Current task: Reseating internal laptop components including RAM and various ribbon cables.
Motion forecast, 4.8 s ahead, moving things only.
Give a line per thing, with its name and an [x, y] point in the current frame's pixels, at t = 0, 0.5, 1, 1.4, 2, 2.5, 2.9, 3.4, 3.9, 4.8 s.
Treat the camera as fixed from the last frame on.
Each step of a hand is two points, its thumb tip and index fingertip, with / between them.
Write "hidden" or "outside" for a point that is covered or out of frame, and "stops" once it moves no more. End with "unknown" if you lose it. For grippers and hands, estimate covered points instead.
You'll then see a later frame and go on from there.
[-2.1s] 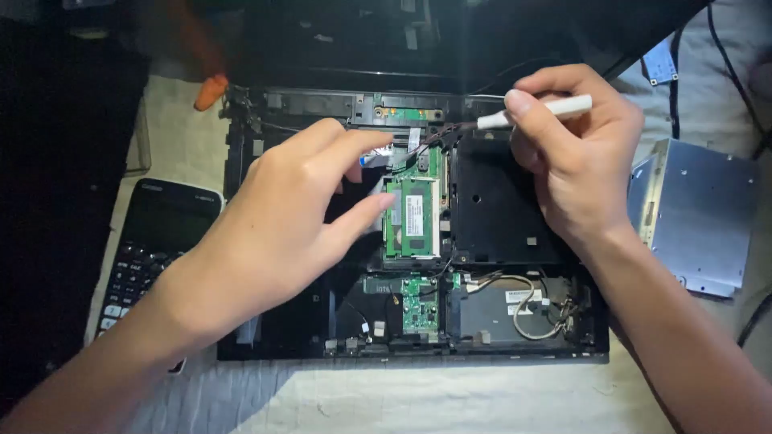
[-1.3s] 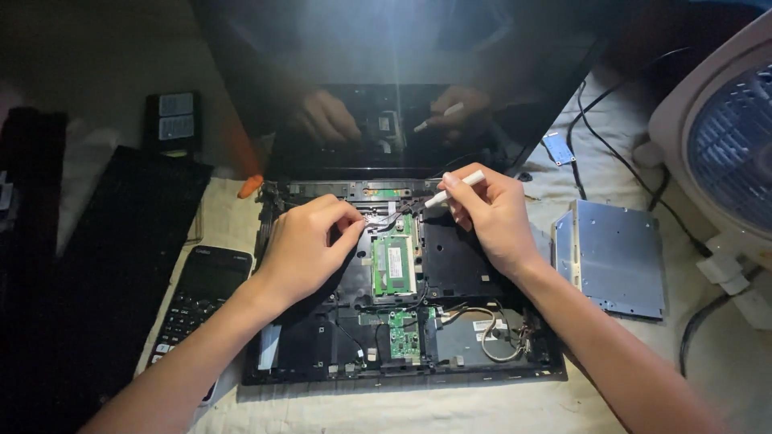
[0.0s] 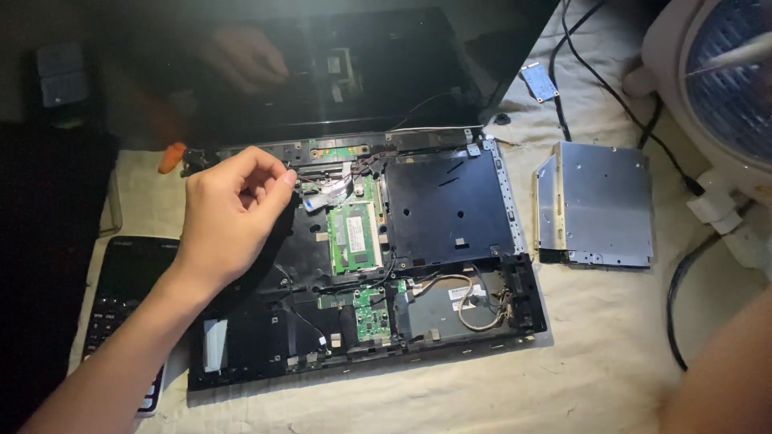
white-handled screwdriver: hidden [505, 105] [497, 104] [492, 110] [488, 109] [481, 108] [493, 107] [492, 110] [498, 110] [489, 113]
left hand: [291, 176]/[288, 190] [299, 184]/[298, 193] [309, 187]/[308, 197] [425, 222]/[413, 160] [436, 211]/[413, 144] [434, 211]/[410, 146] [434, 210]/[410, 145] [437, 212]/[414, 146] [437, 212]/[423, 145] [436, 212]/[423, 145]

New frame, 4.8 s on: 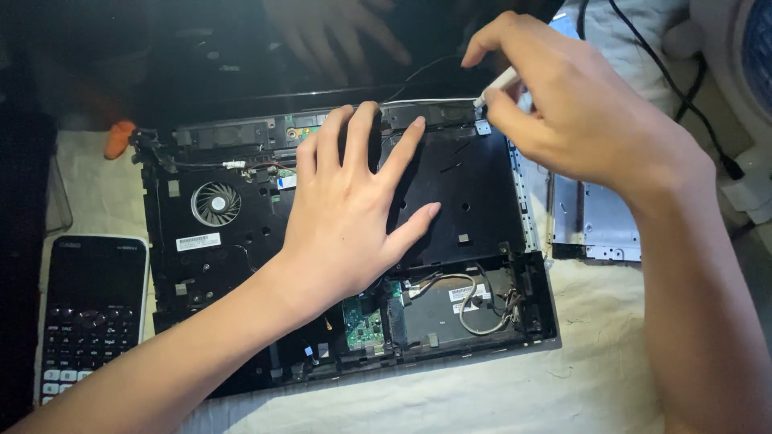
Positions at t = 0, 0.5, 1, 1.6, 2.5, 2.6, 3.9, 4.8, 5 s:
white-handled screwdriver: [502, 82] [515, 75] [517, 78] [504, 79] [508, 74] stops
right hand: [489, 90]/[473, 68] [476, 78]/[475, 59] [482, 79]/[478, 70] [508, 84]/[494, 73] [489, 80]/[485, 59] [483, 70]/[496, 66] [496, 73]/[489, 58] [488, 86]/[493, 96] [489, 86]/[493, 95]

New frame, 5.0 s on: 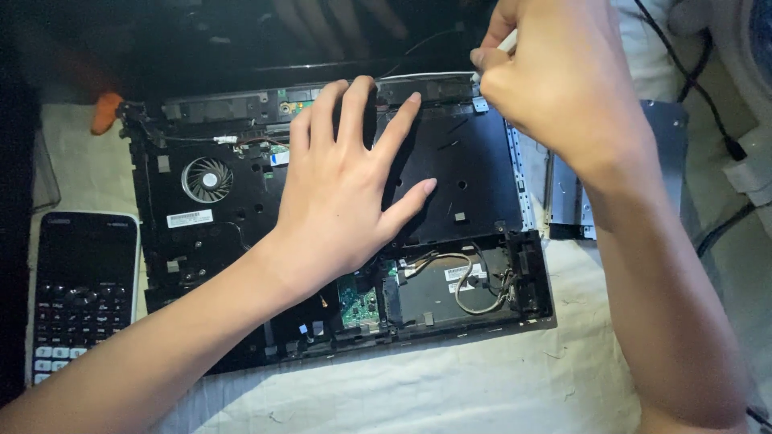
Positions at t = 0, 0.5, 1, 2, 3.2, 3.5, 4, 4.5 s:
white-handled screwdriver: [507, 43] [503, 44] [511, 51] [473, 284] [438, 279] [434, 279] [435, 285] [447, 296]
black cable with white connector: [466, 246] [466, 246] [466, 246] [466, 246] [418, 260] [415, 259] [415, 260] [423, 261]
left hand: [429, 178]/[414, 97] [429, 177]/[409, 99] [430, 177]/[406, 97] [388, 286]/[386, 217] [358, 274]/[360, 250] [368, 284]/[368, 240] [370, 282]/[382, 222] [370, 282]/[382, 222]
right hand: [487, 57]/[491, 66] [505, 68]/[497, 66] [499, 49]/[510, 59] [450, 279]/[440, 266] [424, 252]/[430, 256] [440, 247]/[429, 258] [453, 253]/[428, 257] [452, 261]/[429, 258]

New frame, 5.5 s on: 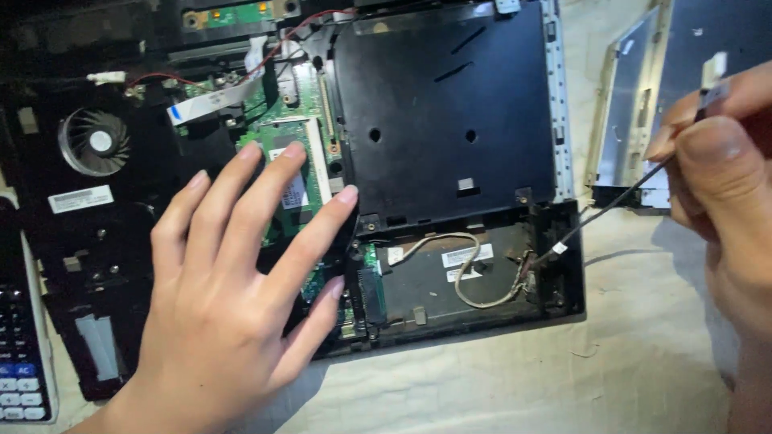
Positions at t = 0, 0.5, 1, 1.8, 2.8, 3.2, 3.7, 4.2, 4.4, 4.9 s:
white-handled screwdriver: hidden hidden [512, 353] [469, 352] [429, 315] [414, 302] [404, 301] [406, 297] [424, 281] [434, 340]
black cable with white connector: [627, 193] [667, 217] [443, 297] [398, 305] [484, 163] stops
gray cable with white connector: [464, 265] [464, 265] [464, 265] [464, 265] [400, 253] [390, 253] [382, 257] [386, 255] [407, 249] [399, 271]
left hand: [338, 277]/[347, 194] [337, 278]/[347, 199] [332, 303]/[338, 261] [357, 309]/[355, 304] [294, 249]/[325, 243] [295, 246]/[325, 239] [294, 248]/[323, 236] [288, 243]/[315, 243] [287, 246]/[314, 245] [316, 268]/[327, 255]
right hand: [698, 116]/[686, 114] [762, 179]/[712, 178] [431, 302]/[434, 297] [396, 313]/[405, 308] [439, 267]/[404, 269] [421, 245]/[392, 255] [419, 240]/[396, 250] [418, 240]/[397, 250] [468, 250]/[419, 239] [421, 294]/[406, 263]

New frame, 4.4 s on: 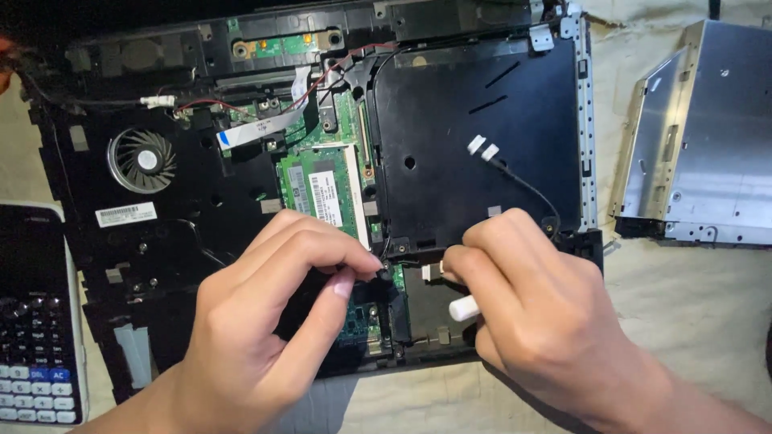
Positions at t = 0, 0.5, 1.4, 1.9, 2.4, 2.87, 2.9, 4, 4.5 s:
white-handled screwdriver: [464, 307] [483, 371] [484, 400] outside [706, 289] [635, 245] [631, 245] [670, 271] [188, 228]
black cable with white connector: [531, 189] [531, 189] [531, 189] [531, 189] [531, 189] [535, 194] [531, 195] [506, 205] [506, 205]
gray cable with white connector: [442, 271] [438, 293] [428, 307] [440, 334] [468, 299] [483, 278] [493, 263] [490, 275] [490, 275]
left hand: [343, 273]/[367, 272] [372, 297]/[379, 283] [402, 349]/[388, 338] [426, 400]/[401, 364] [333, 294]/[325, 308] [359, 276]/[356, 290] [361, 285]/[362, 280] [222, 314]/[253, 319] outside
right hand: [509, 278]/[460, 265] [473, 326]/[452, 291] [468, 348]/[440, 308] [466, 380]/[447, 346] [641, 204]/[599, 204] [563, 205]/[560, 199] [563, 205]/[557, 200] [597, 220]/[559, 220] [70, 230]/[207, 259]

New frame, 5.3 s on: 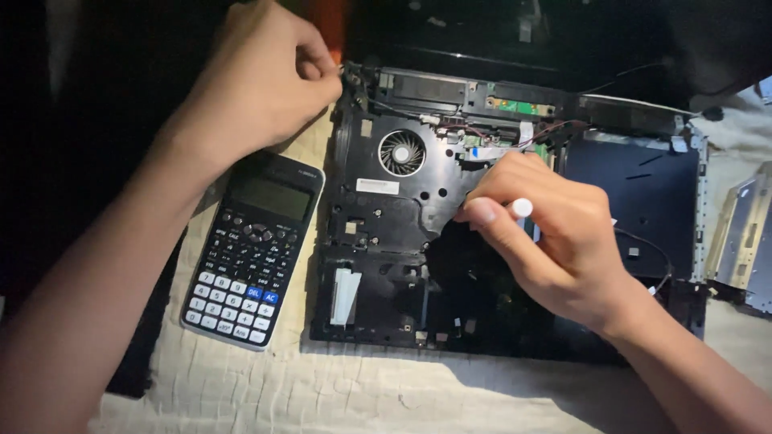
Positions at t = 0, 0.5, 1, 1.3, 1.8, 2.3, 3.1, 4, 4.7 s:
white-handled screwdriver: [519, 209] [502, 222] [502, 222] [501, 223] [527, 231] [675, 212] [656, 231] [642, 228] [706, 227]
thin black wire: [421, 217] [416, 214] [415, 212] [414, 213] [408, 204] [431, 166] [414, 208] [406, 229] [437, 241]
left hand: [328, 70]/[329, 86] [365, 88]/[356, 105] [367, 95]/[366, 106] [362, 84]/[366, 119] [385, 166]/[365, 195] [449, 170]/[447, 209] [435, 227]/[452, 230] [435, 269]/[420, 300] [488, 300]/[491, 305]
right hand: [480, 199]/[470, 224] [459, 216]/[463, 232] [457, 215]/[464, 230] [458, 215]/[464, 232] [473, 219]/[497, 239] [611, 196]/[571, 205] [590, 216]/[602, 249] [579, 215]/[570, 219] [618, 206]/[617, 249]

